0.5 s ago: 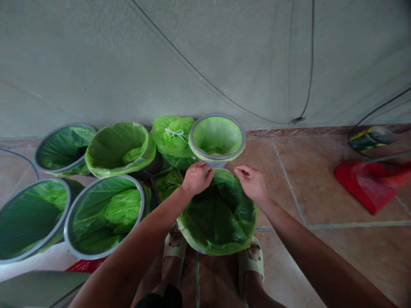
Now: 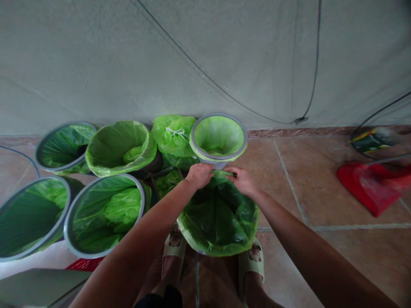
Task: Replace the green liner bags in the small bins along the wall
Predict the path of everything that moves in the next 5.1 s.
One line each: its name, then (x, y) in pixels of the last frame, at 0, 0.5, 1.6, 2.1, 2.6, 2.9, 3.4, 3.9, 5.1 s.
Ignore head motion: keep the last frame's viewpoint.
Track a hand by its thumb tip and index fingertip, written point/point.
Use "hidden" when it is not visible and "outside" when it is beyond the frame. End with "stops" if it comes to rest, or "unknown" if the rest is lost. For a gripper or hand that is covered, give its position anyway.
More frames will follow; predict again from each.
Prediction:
small round waste bin: (217, 215) (217, 215) (217, 217) (218, 218) (217, 218) (217, 218) (211, 209) (215, 210) (218, 212)
green liner bag: (217, 212) (217, 213) (217, 216) (218, 218) (217, 217) (217, 217) (211, 205) (215, 207) (220, 210)
left hand: (213, 175)/(214, 172) (210, 178)/(203, 177) (207, 170)/(209, 169) (202, 182)/(202, 179) (201, 182)/(201, 178) (203, 189)/(196, 169) (193, 168)/(194, 163) (204, 174)/(206, 169) (193, 182)/(193, 181)
right hand: (226, 177)/(222, 172) (229, 178)/(226, 175) (217, 171)/(215, 172) (221, 180)/(215, 174) (212, 177)/(209, 175) (219, 177)/(215, 173) (241, 185)/(245, 178) (224, 176)/(219, 169) (229, 175)/(229, 171)

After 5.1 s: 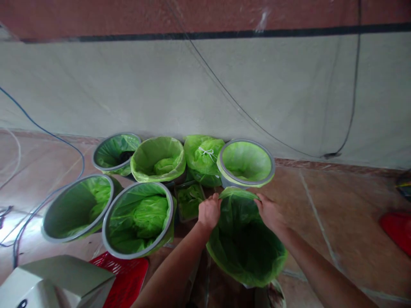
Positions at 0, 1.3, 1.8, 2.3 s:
small round waste bin: (244, 239) (252, 236) (252, 236) (247, 236)
grey plastic bin rim ring: (247, 162) (255, 240) (245, 230) (243, 232)
left hand: (220, 202)/(218, 201) (223, 216)/(222, 211) (216, 210)/(215, 207) (213, 215)/(211, 209)
right hand: (256, 201)/(254, 197) (296, 249)/(296, 248) (284, 241)/(284, 239) (280, 242)/(282, 241)

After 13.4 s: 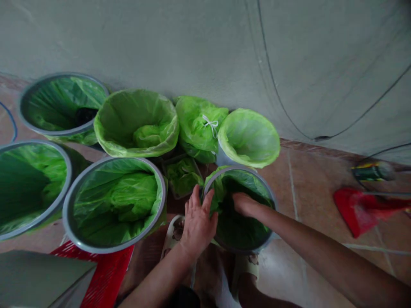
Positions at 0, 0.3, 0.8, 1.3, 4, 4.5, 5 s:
small round waste bin: (238, 211) (241, 211) (236, 214) (239, 216) (242, 222) stops
green liner bag: hidden (241, 210) (236, 212) (239, 214) (243, 221) stops
grey plastic bin rim ring: (240, 209) (242, 210) (236, 212) (239, 215) (243, 221) stops
left hand: (211, 213)/(212, 191) (222, 182)/(217, 166) (236, 171)/(236, 160) (209, 199)/(203, 203) (246, 170)/(242, 172) (234, 173)/(229, 176) (214, 194)/(212, 193)

